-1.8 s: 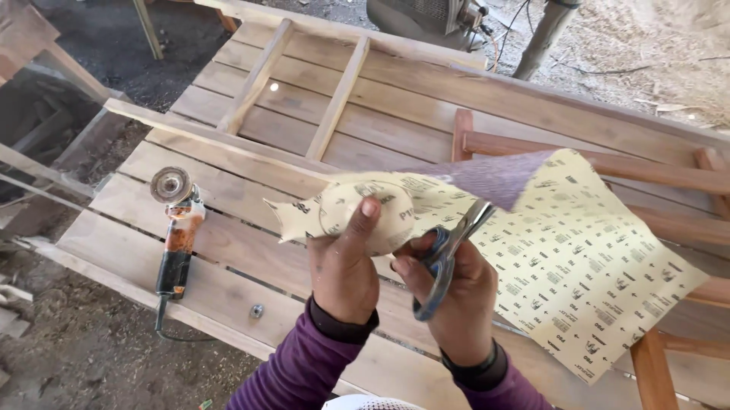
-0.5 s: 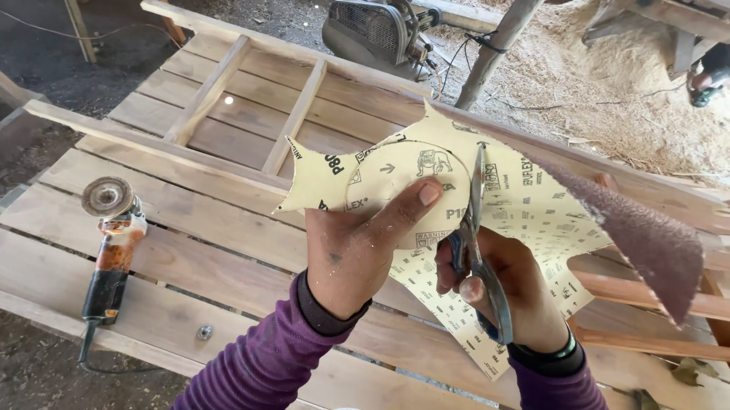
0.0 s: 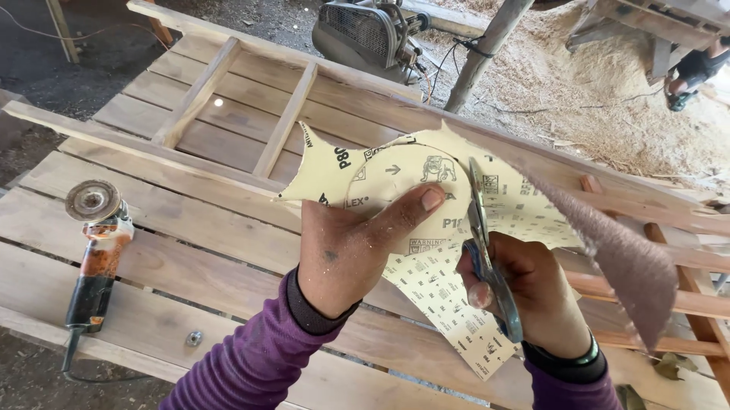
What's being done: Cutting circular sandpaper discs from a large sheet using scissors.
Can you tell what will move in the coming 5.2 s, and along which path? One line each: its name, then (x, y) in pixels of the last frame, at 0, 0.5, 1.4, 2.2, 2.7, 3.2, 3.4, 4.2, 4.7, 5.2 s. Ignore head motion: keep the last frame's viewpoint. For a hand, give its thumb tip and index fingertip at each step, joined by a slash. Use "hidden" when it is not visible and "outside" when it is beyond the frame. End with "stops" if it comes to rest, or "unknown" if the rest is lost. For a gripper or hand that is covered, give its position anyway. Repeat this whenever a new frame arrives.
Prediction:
blue-handled scissors: (484, 251) (505, 253) (525, 250) (609, 239) (632, 248) (668, 272) (666, 275) (660, 275) (651, 281) (626, 277)
large sandpaper sheet: (513, 228) (473, 269) (474, 268) (453, 239) (469, 241) (480, 244) (475, 246) (458, 238) (457, 240) (451, 238)
template sandpaper disc: (408, 198) (431, 197) (446, 195) (625, 107) (619, 150) (668, 169) (665, 170) (635, 167) (630, 168) (605, 175)
left hand: (434, 198)/(429, 172) (459, 203)/(458, 174) (478, 205)/(470, 165) (671, 162)/(714, 69) (647, 193)/(671, 134) (692, 211)/(714, 150) (689, 213)/(707, 153) (657, 220)/(696, 140) (642, 226)/outside (619, 225)/(693, 123)
right hand: (465, 281)/(466, 277) (483, 278)/(477, 262) (513, 281)/(509, 266) (623, 291)/(545, 220) (635, 282)/(579, 230) (649, 310)/(619, 237) (661, 309)/(602, 243) (628, 308)/(603, 300) (606, 320)/(606, 313) (596, 318)/(602, 306)

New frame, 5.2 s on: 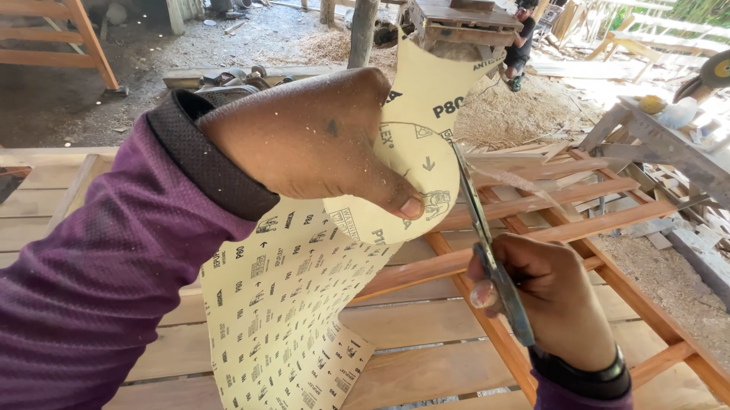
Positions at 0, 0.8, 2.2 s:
blue-handled scissors: (486, 245) (521, 273) (560, 272)
large sandpaper sheet: (302, 279) (325, 282) (336, 238)
template sandpaper disc: (397, 184) (393, 185) (466, 242)
small pointed sandpaper scrap: (436, 82) (409, 92) (506, 175)
left hand: (414, 220)/(439, 128) (411, 228)/(420, 188) (459, 242)/(432, 200)
right hand: (478, 288)/(481, 275) (579, 338)/(496, 242) (493, 267)/(506, 256)

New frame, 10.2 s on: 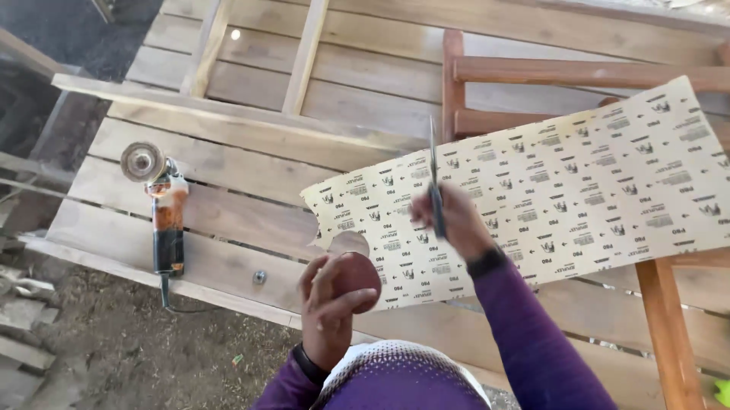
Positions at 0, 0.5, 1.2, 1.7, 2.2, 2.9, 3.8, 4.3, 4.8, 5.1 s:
blue-handled scissors: (435, 188) (443, 296) (429, 259) (364, 221) (344, 228) (354, 232) (346, 234) (347, 235) (378, 275) (376, 297)
large sandpaper sheet: (530, 205) (530, 205) (477, 213) (432, 169) (378, 144) (381, 165) (381, 174) stops
template sandpaper disc: (351, 282) (409, 305) (388, 262) (335, 229) (320, 231) (333, 249) (336, 252) (336, 250) (337, 253) (346, 254)
left hand: (368, 298)/(377, 296) (405, 317)/(422, 317) (340, 239)/(339, 221) (300, 240)/(319, 236) (314, 257)/(323, 252) (328, 257)/(331, 251) (329, 259)/(339, 256) (335, 255)/(338, 245) (337, 258)/(337, 251) (346, 262)/(347, 255)
right hand: (416, 208)/(422, 204) (423, 307)/(430, 305) (405, 272)/(409, 271) (351, 233)/(360, 234) (332, 236)/(343, 235) (341, 244)/(362, 244) (341, 251)/(364, 245) (345, 251)/(366, 245) (368, 283)/(370, 288) (369, 303)/(368, 321)

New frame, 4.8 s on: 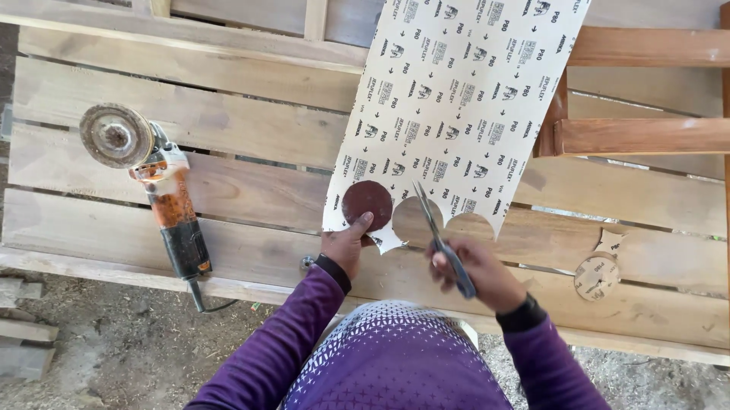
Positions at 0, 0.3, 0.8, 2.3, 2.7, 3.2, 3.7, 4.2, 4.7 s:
blue-handled scissors: (441, 243) (434, 263) (423, 256) (419, 248) (421, 244) (421, 237) (415, 235) (396, 254) (404, 224)
large sandpaper sheet: (456, 102) (456, 107) (459, 109) (455, 118) (453, 117) (458, 117) (457, 119) (460, 114) (458, 102)
template sandpaper disc: (366, 206) (380, 208) (387, 212) (382, 215) (379, 215) (374, 214) (359, 217) (343, 211) (341, 209)
left hand: (369, 215)/(362, 202) (384, 221)/(380, 207) (391, 222)/(390, 213) (386, 222)/(387, 213) (382, 224)/(385, 217) (377, 224)/(378, 215) (359, 226)/(356, 211) (346, 222)/(342, 205) (338, 218)/(336, 201)
right hand: (435, 256)/(429, 255) (433, 276)/(424, 289) (414, 256)/(408, 273) (412, 248)/(409, 268) (416, 247)/(418, 268) (415, 238)/(423, 262) (408, 244)/(422, 259) (407, 251)/(394, 280) (408, 223)/(408, 259)

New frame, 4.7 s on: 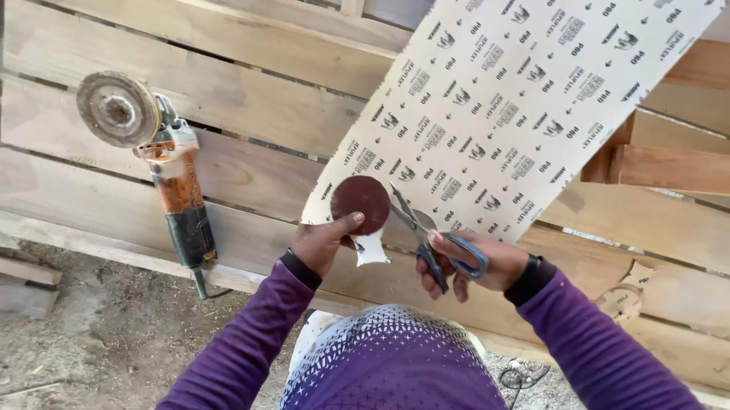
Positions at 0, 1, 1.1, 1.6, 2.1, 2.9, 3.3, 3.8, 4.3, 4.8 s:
blue-handled scissors: (428, 235) (418, 224) (419, 221) (421, 217) (422, 217) (419, 213) (426, 209) (423, 205) (438, 220) (440, 236)
large sandpaper sheet: (508, 108) (511, 99) (511, 98) (511, 94) (504, 93) (501, 97) (503, 97) (503, 93) (502, 98) (486, 108)
template sandpaper disc: (360, 205) (358, 208) (357, 207) (354, 211) (353, 213) (346, 217) (346, 220) (342, 224) (342, 247) (340, 260)
left hand: (357, 215)/(355, 196) (355, 218)/(355, 198) (354, 219)/(354, 199) (348, 224)/(351, 202) (348, 227)/(351, 203) (338, 229)/(346, 192) (339, 232)/(348, 195) (329, 238)/(344, 191) (328, 261)/(353, 207) (322, 273)/(361, 209)
right hand: (434, 235)/(426, 271) (411, 236)/(431, 249) (413, 235)/(432, 246) (412, 230)/(435, 241) (417, 230)/(440, 238) (412, 229)/(427, 230) (421, 237)/(433, 226) (419, 235)/(441, 224) (433, 253)/(456, 240) (434, 280)/(441, 251)

